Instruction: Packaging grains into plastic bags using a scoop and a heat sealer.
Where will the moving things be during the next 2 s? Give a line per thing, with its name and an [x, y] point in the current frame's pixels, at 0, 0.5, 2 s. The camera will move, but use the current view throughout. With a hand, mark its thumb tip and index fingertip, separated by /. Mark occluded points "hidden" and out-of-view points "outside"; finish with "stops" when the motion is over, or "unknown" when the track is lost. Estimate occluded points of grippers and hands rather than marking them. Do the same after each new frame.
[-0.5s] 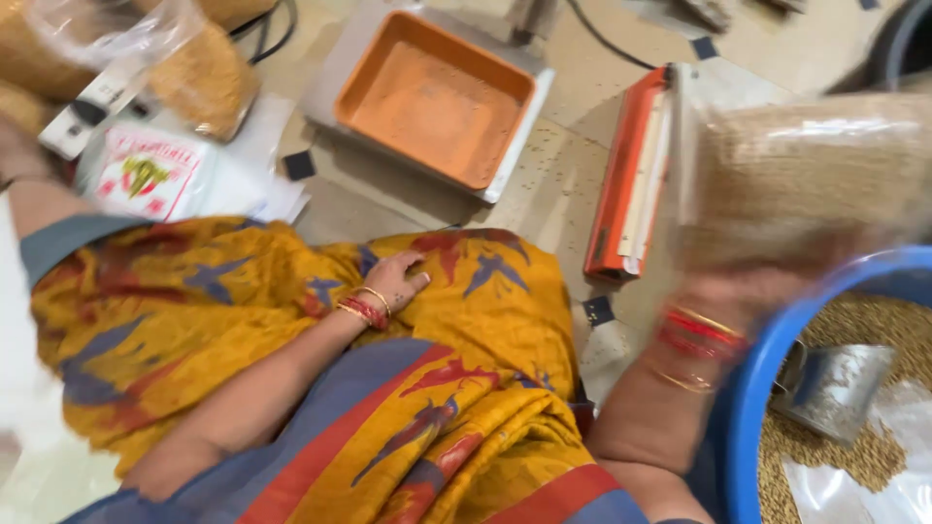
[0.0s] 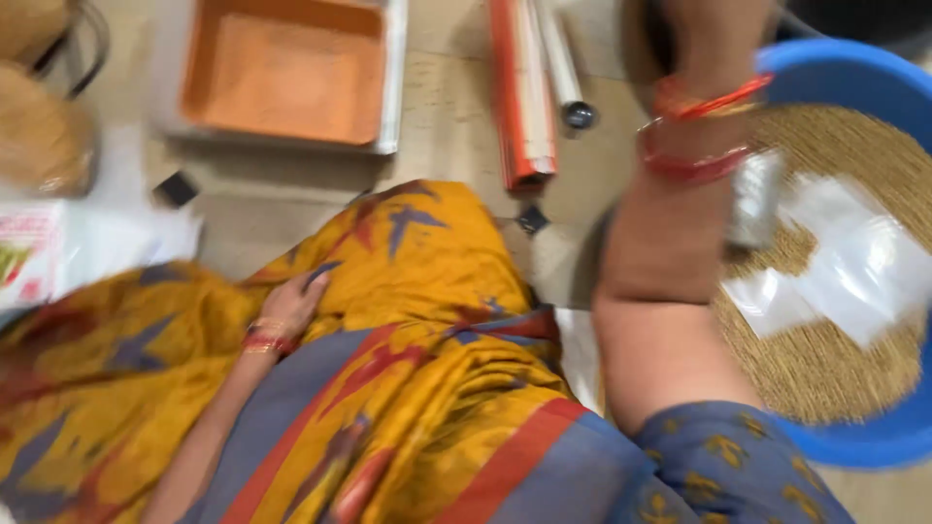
empty clear plastic bag: [772, 301] [772, 301] [568, 214]
left hand: [328, 274]/[321, 272] [340, 269]/[329, 265] [581, 318]/[558, 226]

